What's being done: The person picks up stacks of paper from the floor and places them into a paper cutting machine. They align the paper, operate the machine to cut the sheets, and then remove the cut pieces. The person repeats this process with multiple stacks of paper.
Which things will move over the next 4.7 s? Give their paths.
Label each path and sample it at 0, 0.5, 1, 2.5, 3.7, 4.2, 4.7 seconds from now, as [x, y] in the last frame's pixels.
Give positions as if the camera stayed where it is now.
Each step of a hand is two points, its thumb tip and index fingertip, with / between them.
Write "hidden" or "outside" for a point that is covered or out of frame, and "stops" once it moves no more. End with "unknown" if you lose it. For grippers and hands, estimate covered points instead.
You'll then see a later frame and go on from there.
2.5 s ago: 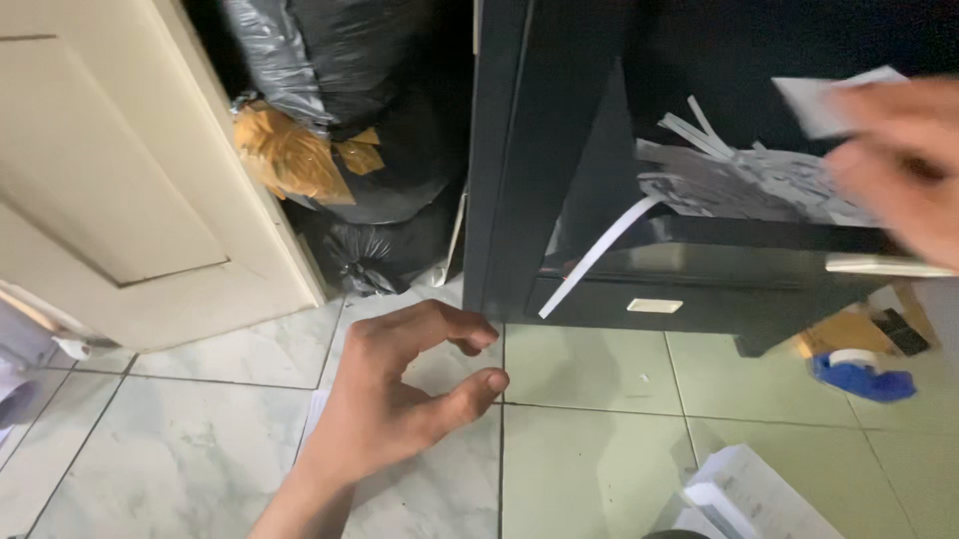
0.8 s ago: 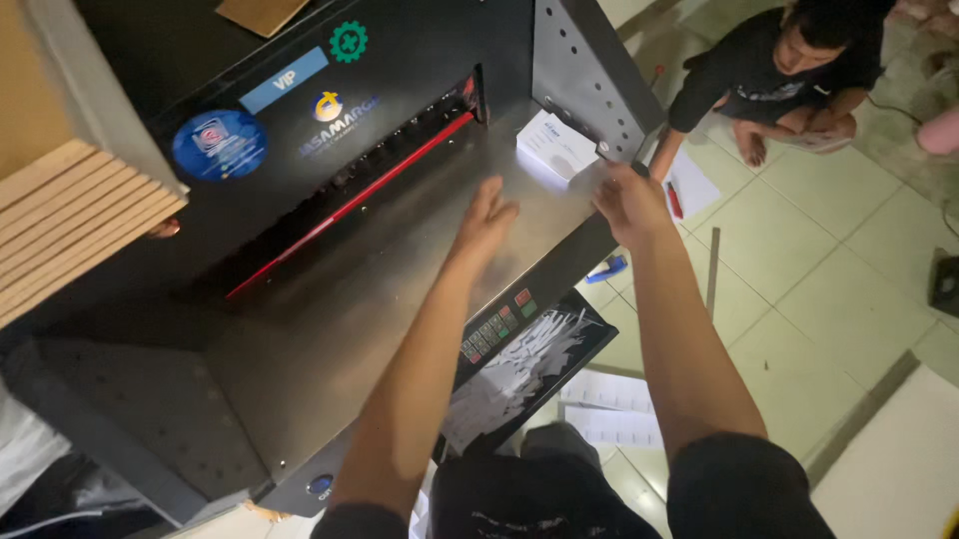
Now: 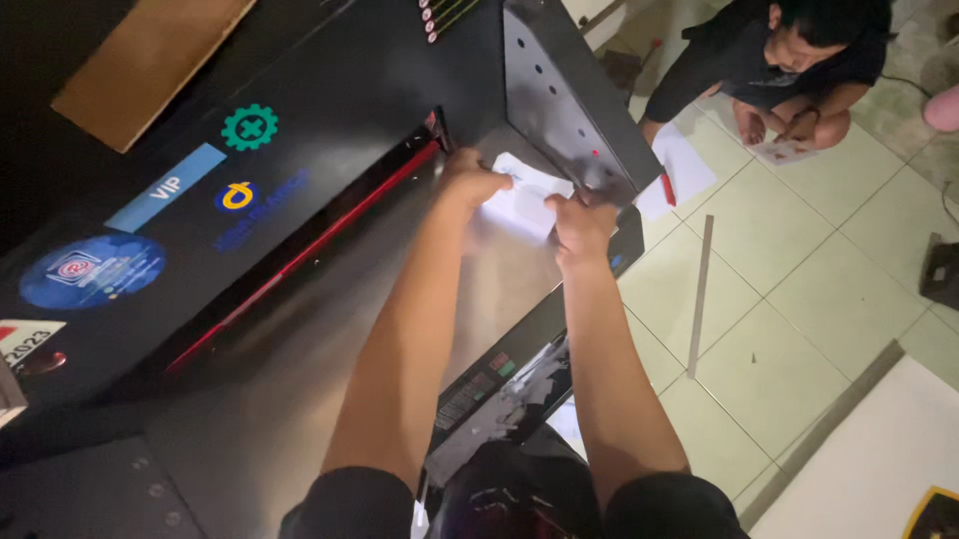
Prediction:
small stack of printed white cards: [526, 199] [494, 271] [489, 275] [383, 377] [342, 376] [286, 345] hidden
left hand: [519, 196]/[491, 173] [482, 295]/[463, 254] [471, 307]/[454, 270] [386, 405]/[370, 367] [342, 424]/[309, 404] [283, 378]/[250, 361] [225, 322]/[219, 324]
right hand: [539, 211]/[553, 200] [520, 288]/[537, 238] [531, 299]/[529, 260] [407, 380]/[392, 317] [395, 374]/[371, 346] [322, 337]/[320, 322] [290, 260]/[274, 245]

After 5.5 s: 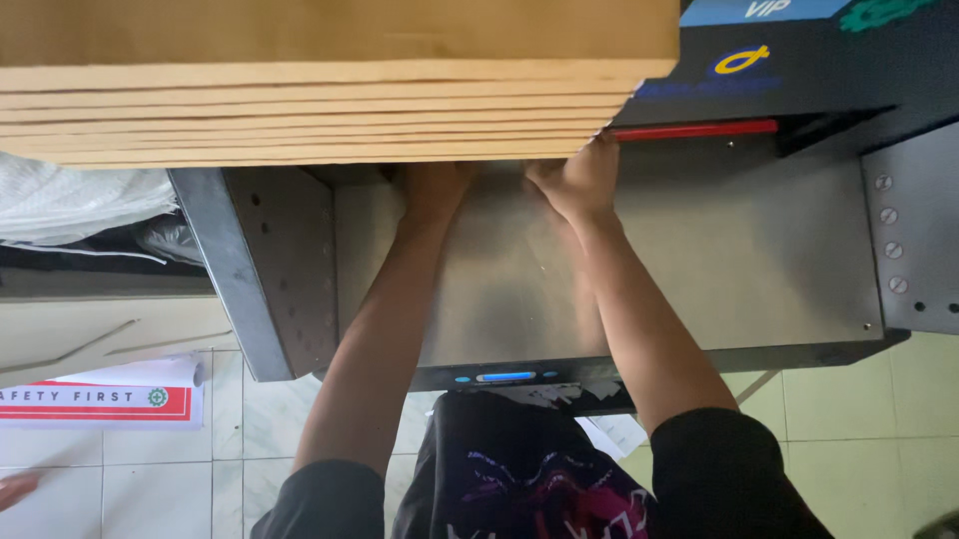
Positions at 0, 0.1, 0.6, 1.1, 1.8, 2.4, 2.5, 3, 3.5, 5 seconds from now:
left hand: [487, 153]/[466, 116] [491, 152]/[472, 126] [483, 167]/[474, 162] [456, 135]/[466, 129] [382, 463]/[381, 455] [376, 404]/[360, 384] [376, 403]/[359, 391] [374, 400]/[359, 391] [371, 397]/[349, 382] [371, 399]/[347, 384]
right hand: [528, 163]/[548, 149] [528, 161]/[545, 132] [565, 134]/[554, 119] [534, 142]/[532, 119] [837, 392]/[843, 390] [833, 374]/[843, 356] stops

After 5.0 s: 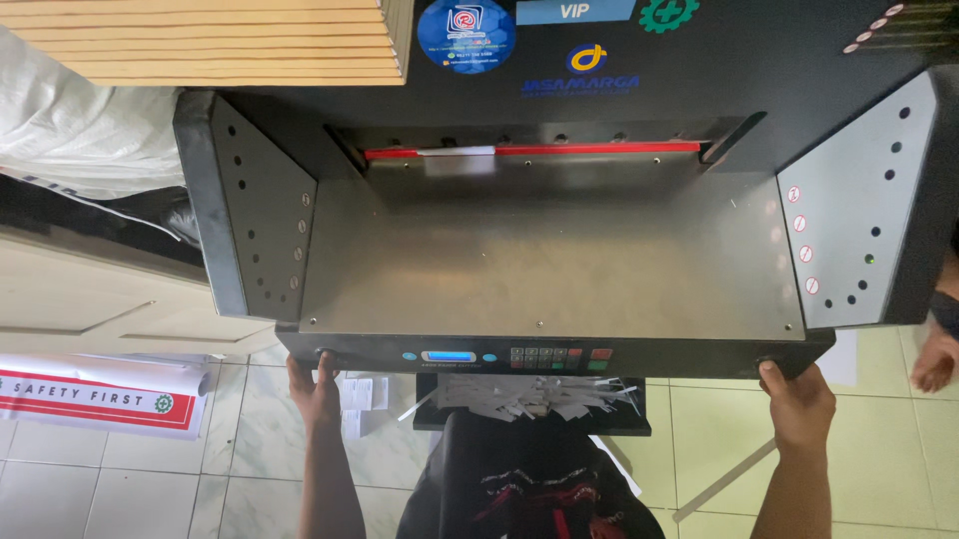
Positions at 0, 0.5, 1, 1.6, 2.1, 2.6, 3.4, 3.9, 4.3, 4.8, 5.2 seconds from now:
bunch of white paper trimmings: hidden [457, 165] [457, 165] [457, 165] [457, 165] [457, 165] [461, 168] [475, 251] [511, 351] [542, 396] hidden
left hand: [328, 363]/[311, 350] [331, 371]/[317, 358] [301, 362]/[323, 364] [302, 362]/[326, 370] [302, 362]/[323, 361] [302, 361]/[322, 361] [435, 153]/[434, 148] [478, 227]/[470, 196] [522, 370]/[500, 317] [472, 306]/[454, 271] [430, 156]/[428, 146]
right hand: [767, 372]/[780, 364] [769, 374]/[784, 354] [808, 371]/[797, 363] [815, 373]/[800, 356] [817, 374]/[803, 353] [811, 369]/[799, 373] [482, 179]/[499, 142] [465, 260]/[477, 197] [517, 367]/[517, 332] [561, 443]/[554, 395] [495, 154]/[512, 152]

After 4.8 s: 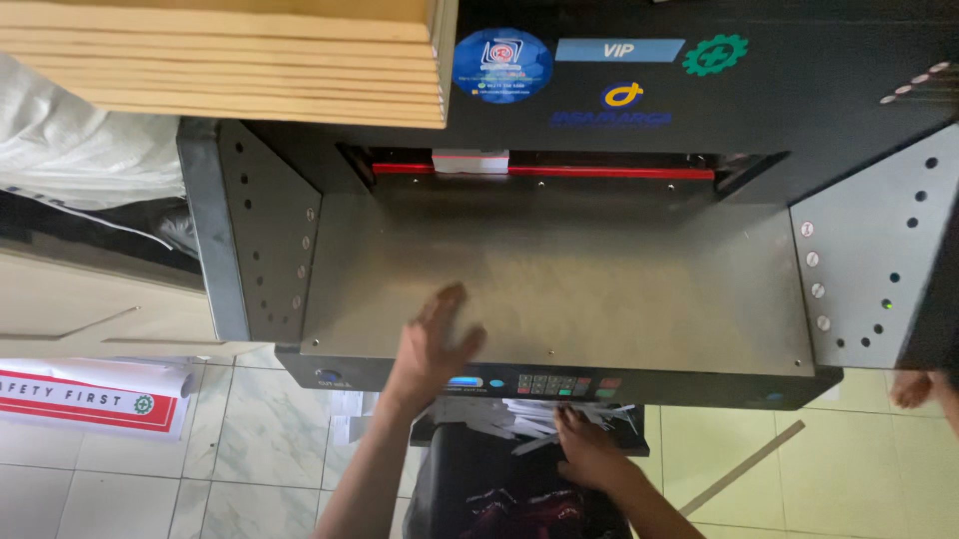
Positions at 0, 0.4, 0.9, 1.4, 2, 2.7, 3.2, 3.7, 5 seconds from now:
small stack of printed white cards: [470, 160] [467, 164] [465, 175] [597, 298] [653, 381] [595, 383] [467, 525] outside [347, 532]
left hand: [480, 337]/[461, 299] [438, 175]/[435, 165] [436, 199]/[435, 168] [462, 179]/[458, 167] [448, 204]/[454, 211] [567, 408]/[558, 355] outside/[438, 467] outside/[373, 529] outside/[348, 525]
right hand: [561, 470]/[554, 419] [508, 181]/[524, 177] [494, 157]/[503, 173] [623, 318]/[632, 299] [688, 386]/[688, 380] [617, 386]/[616, 363] [517, 511]/[510, 491] outside [375, 529]/[378, 509]

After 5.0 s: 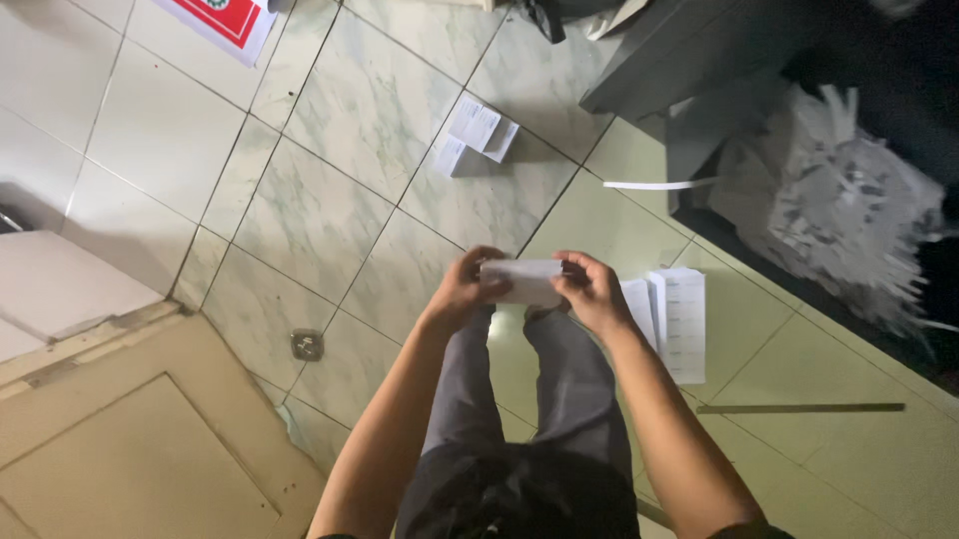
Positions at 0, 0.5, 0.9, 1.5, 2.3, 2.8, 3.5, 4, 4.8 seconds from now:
small stack of printed white cards: [521, 280] [490, 207] [488, 194] [488, 194] [496, 209] [487, 216] [448, 170] [448, 157] [449, 157]
left hand: [517, 302]/[510, 270] [486, 216]/[478, 197] [485, 205]/[478, 190] [479, 204]/[469, 184] [482, 214]/[485, 200] [486, 205]/[488, 196] [455, 196]/[443, 183] [450, 182]/[442, 172] [451, 181]/[442, 169]
right hand: [550, 294]/[553, 272] [509, 212]/[511, 197] [504, 201]/[505, 186] [508, 207]/[508, 185] [509, 221]/[510, 199] [494, 220]/[493, 210] [447, 181]/[452, 178] [448, 173]/[456, 172] [478, 206]/[479, 208]

